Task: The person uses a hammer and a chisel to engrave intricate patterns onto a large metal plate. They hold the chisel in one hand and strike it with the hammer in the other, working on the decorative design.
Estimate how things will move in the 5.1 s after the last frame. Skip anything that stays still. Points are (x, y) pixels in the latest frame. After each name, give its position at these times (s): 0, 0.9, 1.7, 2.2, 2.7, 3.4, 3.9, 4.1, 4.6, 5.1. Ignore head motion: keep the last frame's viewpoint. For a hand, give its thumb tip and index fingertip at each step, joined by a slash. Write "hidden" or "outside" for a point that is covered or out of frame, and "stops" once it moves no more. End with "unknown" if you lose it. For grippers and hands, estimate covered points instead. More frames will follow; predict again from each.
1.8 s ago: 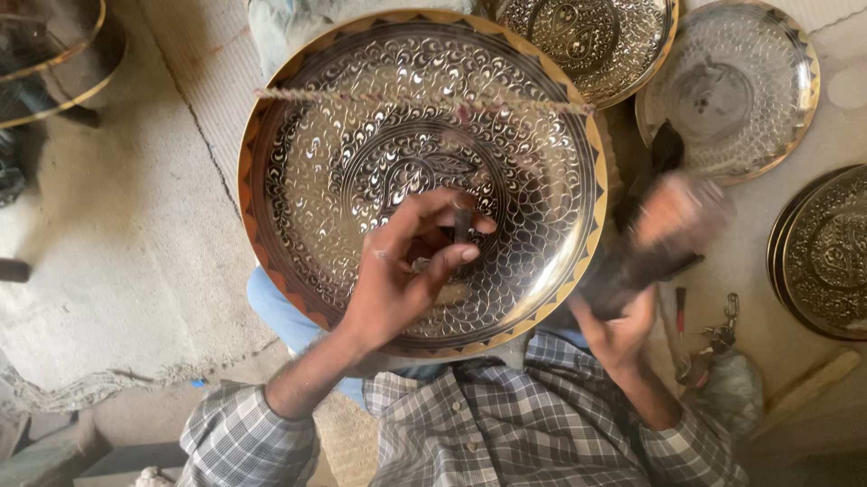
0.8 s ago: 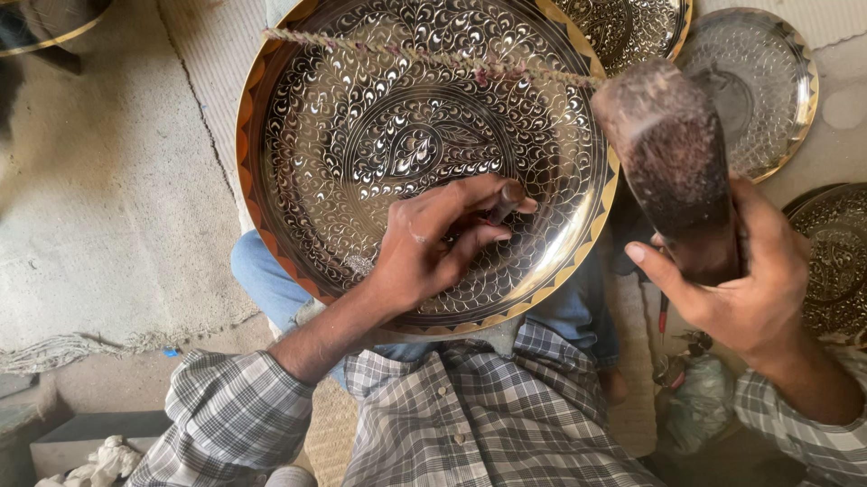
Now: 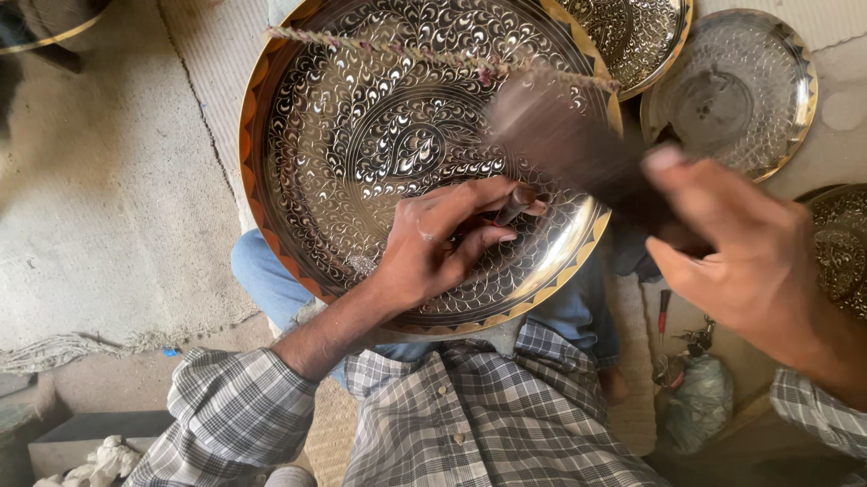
dark wooden mallet: (603, 165) (595, 175) (604, 170) (597, 172) (620, 186) (619, 171) (601, 183) (598, 186) (644, 155) (748, 122)
left hand: (502, 232)/(513, 185) (504, 235)/(516, 187) (501, 213)/(515, 173) (506, 227)/(511, 181) (504, 241)/(520, 206) (501, 238)/(516, 193) (502, 233)/(521, 194) (498, 233)/(519, 196) (501, 235)/(519, 194) (500, 234)/(510, 191)
right hand: (650, 243)/(664, 155) (662, 229)/(655, 143) (653, 222)/(661, 134) (651, 218)/(643, 145) (666, 220)/(688, 166) (647, 231)/(675, 156) (646, 234)/(658, 151) (649, 231)/(654, 152) (659, 242)/(691, 141) (662, 216)/(691, 152)

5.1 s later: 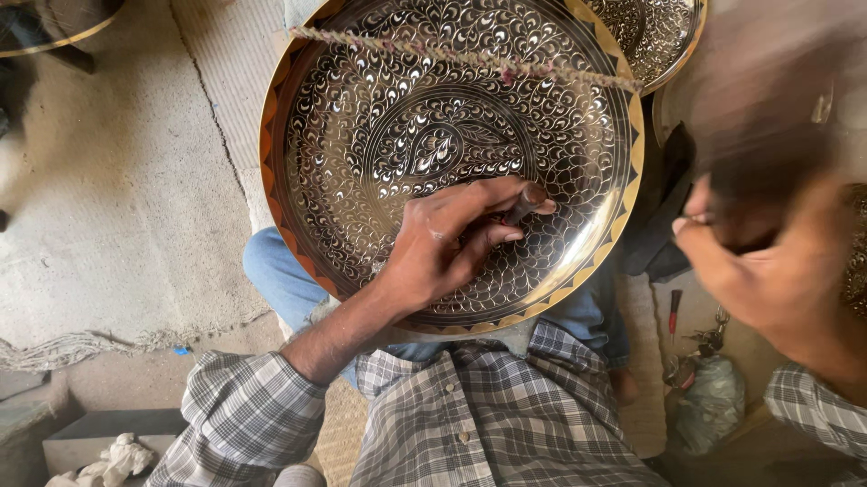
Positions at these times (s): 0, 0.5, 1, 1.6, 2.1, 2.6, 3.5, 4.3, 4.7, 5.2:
dark wooden mallet: (765, 122) (593, 191) (617, 184) (576, 190) (576, 194) (602, 153) (572, 196) (764, 133) (576, 211) (590, 181)
small metal chisel: (526, 203) (475, 216) (487, 225) (496, 222) (495, 226) (498, 220) (481, 225) (489, 223) (484, 235) (495, 224)
left hand: (510, 234)/(521, 191) (484, 239)/(474, 197) (488, 241)/(483, 204) (497, 241)/(499, 204) (496, 242)/(501, 207) (497, 242)/(502, 206) (488, 238)/(488, 209) (485, 243)/(496, 211) (488, 250)/(490, 215) (496, 246)/(503, 208)
right hand: (675, 216)/(707, 152) (668, 230)/(649, 160) (677, 215)/(698, 145) (661, 231)/(623, 165) (648, 234)/(629, 153) (651, 237)/(673, 127) (661, 221)/(614, 168) (674, 226)/(725, 161) (645, 238)/(620, 183) (651, 237)/(639, 156)

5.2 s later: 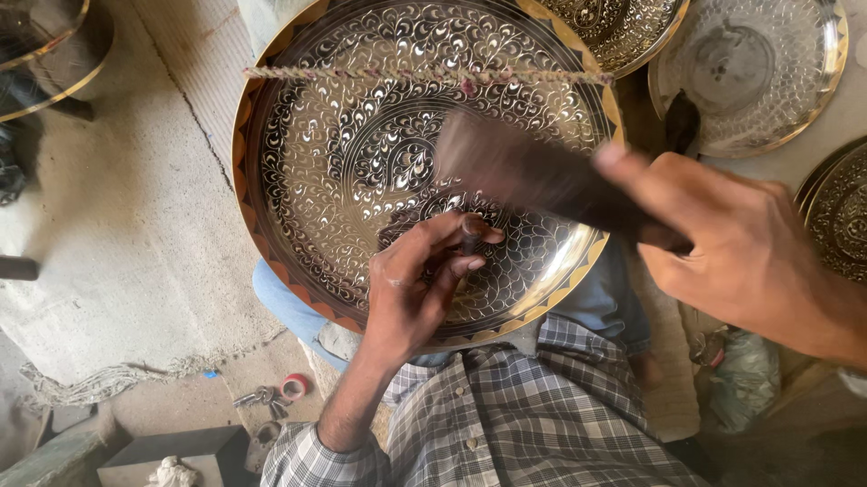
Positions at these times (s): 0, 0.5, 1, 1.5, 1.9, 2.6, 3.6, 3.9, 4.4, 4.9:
dark wooden mallet: (566, 179) (562, 200) (563, 203) (585, 167) (558, 190) (553, 217) (530, 215) (533, 193) (537, 207) (535, 224)
small metal chisel: (473, 235) (473, 240) (474, 245) (470, 234) (426, 235) (443, 268) (444, 263) (444, 254) (445, 258) (437, 272)
left hand: (477, 256)/(477, 219) (472, 254)/(480, 219) (479, 259)/(474, 228) (467, 256)/(472, 221) (441, 253)/(425, 218) (453, 278)/(436, 252) (450, 274)/(441, 247) (452, 277)/(444, 244) (455, 278)/(445, 238) (454, 275)/(451, 249)
right hand: (640, 229)/(609, 151) (645, 222)/(605, 159) (668, 219)/(597, 172) (647, 226)/(644, 138) (657, 227)/(608, 162) (647, 219)/(546, 195) (625, 232)/(543, 175) (616, 225)/(564, 157) (619, 233)/(548, 161) (655, 207)/(540, 188)

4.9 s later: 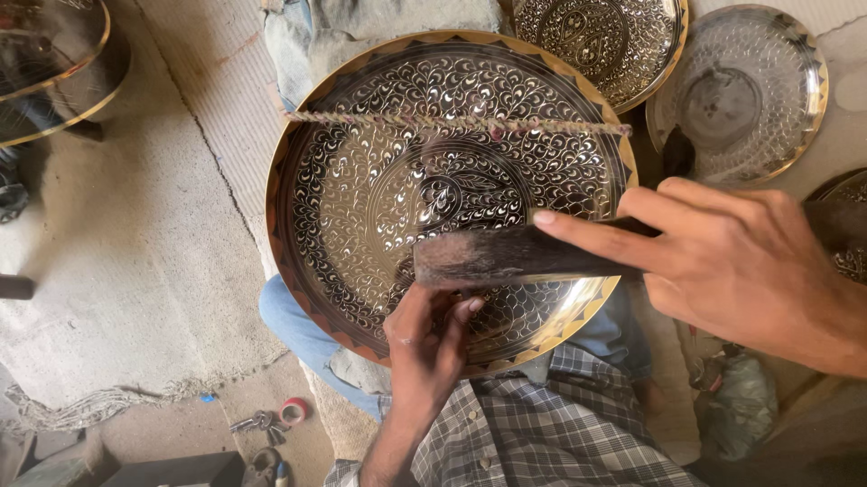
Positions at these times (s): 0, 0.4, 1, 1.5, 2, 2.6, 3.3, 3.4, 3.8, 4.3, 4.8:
dark wooden mallet: (549, 252) (550, 212) (549, 244) (542, 256) (538, 241) (536, 248) (531, 241) (534, 244) (534, 241) (546, 238) (558, 241)
small metal chisel: (454, 296) (455, 279) (449, 295) (459, 307) (453, 294) (457, 296) (457, 290) (457, 293) (452, 294) (458, 291) (466, 287)
left hand: (470, 299)/(468, 274) (462, 302)/(454, 272) (471, 314)/(445, 276) (479, 318)/(452, 305) (476, 316)/(448, 280) (479, 315)/(448, 279) (479, 318)/(456, 276) (480, 317)/(452, 280) (473, 315)/(449, 278) (474, 311)/(455, 276) (478, 316)/(465, 272)
right hand: (662, 237)/(555, 219) (638, 251)/(578, 177) (627, 275)/(566, 206) (648, 259)/(549, 229) (634, 260)/(541, 207) (622, 258)/(540, 207) (629, 250)/(533, 206) (625, 254)/(531, 207) (630, 246)/(529, 195) (655, 254)/(552, 207) (650, 275)/(574, 206)

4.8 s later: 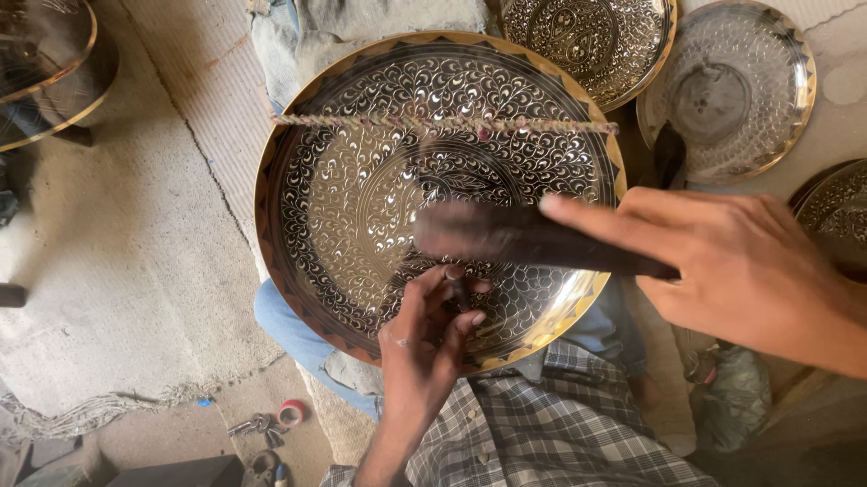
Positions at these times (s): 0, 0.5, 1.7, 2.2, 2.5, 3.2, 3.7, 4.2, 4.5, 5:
dark wooden mallet: (549, 238) (551, 244) (551, 247) (548, 240) (563, 235) (549, 248) (552, 223) (551, 249) (548, 238) (545, 214)
right hand: (641, 270)/(564, 203) (651, 269)/(551, 209) (667, 254)/(553, 208) (652, 258)/(555, 209) (663, 231)/(588, 193) (628, 276)/(566, 208) (640, 264)/(564, 185) (641, 273)/(555, 206) (641, 259)/(563, 205) (615, 258)/(560, 178)

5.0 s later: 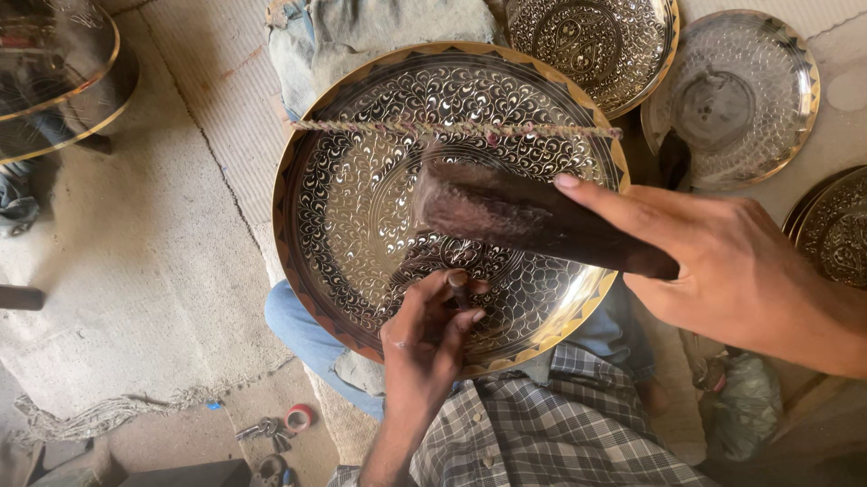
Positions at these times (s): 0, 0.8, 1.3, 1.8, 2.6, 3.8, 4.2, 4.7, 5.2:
dark wooden mallet: (547, 218) (555, 255) (560, 242) (556, 255) (556, 237) (584, 232) (583, 234) (620, 186) (609, 252)
small metal chisel: (459, 288) (466, 294) (467, 288) (467, 297) (464, 287) (480, 289) (480, 290) (474, 288) (429, 284)
left hand: (469, 311)/(458, 274) (476, 315)/(467, 276) (475, 316)/(468, 272) (474, 316)/(467, 286) (473, 314)/(464, 272) (484, 318)/(476, 270) (485, 319)/(479, 269) (480, 314)/(475, 266) (444, 302)/(439, 268)
right hand: (616, 261)/(562, 183) (635, 277)/(552, 217) (642, 275)/(567, 206) (664, 270)/(555, 219) (636, 274)/(569, 194) (653, 297)/(598, 210) (654, 294)/(601, 197) (645, 271)/(649, 152) (647, 288)/(661, 216)

